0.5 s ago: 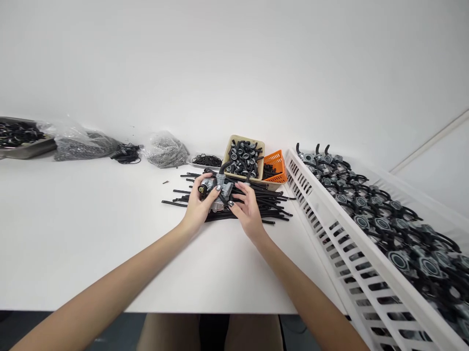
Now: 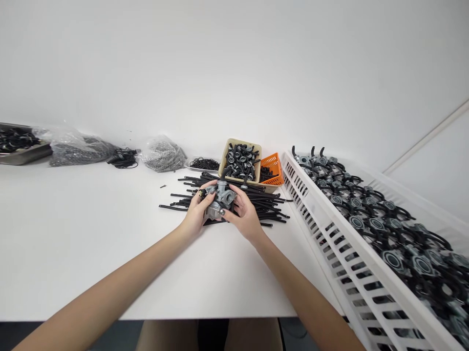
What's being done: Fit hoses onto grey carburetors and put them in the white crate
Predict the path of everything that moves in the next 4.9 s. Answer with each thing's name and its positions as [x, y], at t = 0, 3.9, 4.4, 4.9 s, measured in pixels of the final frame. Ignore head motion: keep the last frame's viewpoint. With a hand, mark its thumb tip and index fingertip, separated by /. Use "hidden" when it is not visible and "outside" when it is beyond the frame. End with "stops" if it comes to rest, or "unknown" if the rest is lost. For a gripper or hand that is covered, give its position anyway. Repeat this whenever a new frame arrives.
grey carburetor with black hose: [219, 200] hidden [346, 168] [346, 166]
left hand: [216, 191]/[217, 183] [225, 212]/[234, 206] stops

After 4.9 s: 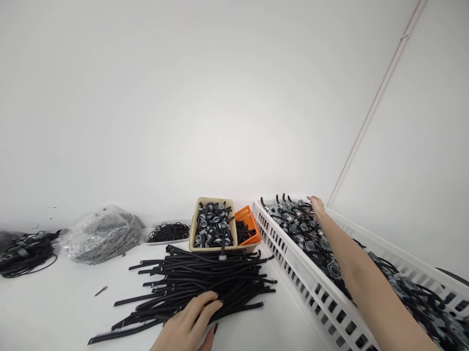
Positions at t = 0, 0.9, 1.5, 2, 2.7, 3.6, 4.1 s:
left hand: [208, 320]/[221, 303] [207, 323]/[223, 306] [203, 320]/[214, 302] [202, 326]/[213, 302] [214, 336]/[223, 305] [225, 324]/[236, 290] unknown
right hand: [311, 196]/[311, 196] [311, 197]/[313, 196] [172, 244]/[161, 232] [219, 311]/[213, 289] [209, 331]/[205, 296] [212, 338]/[211, 306] outside/[198, 334]

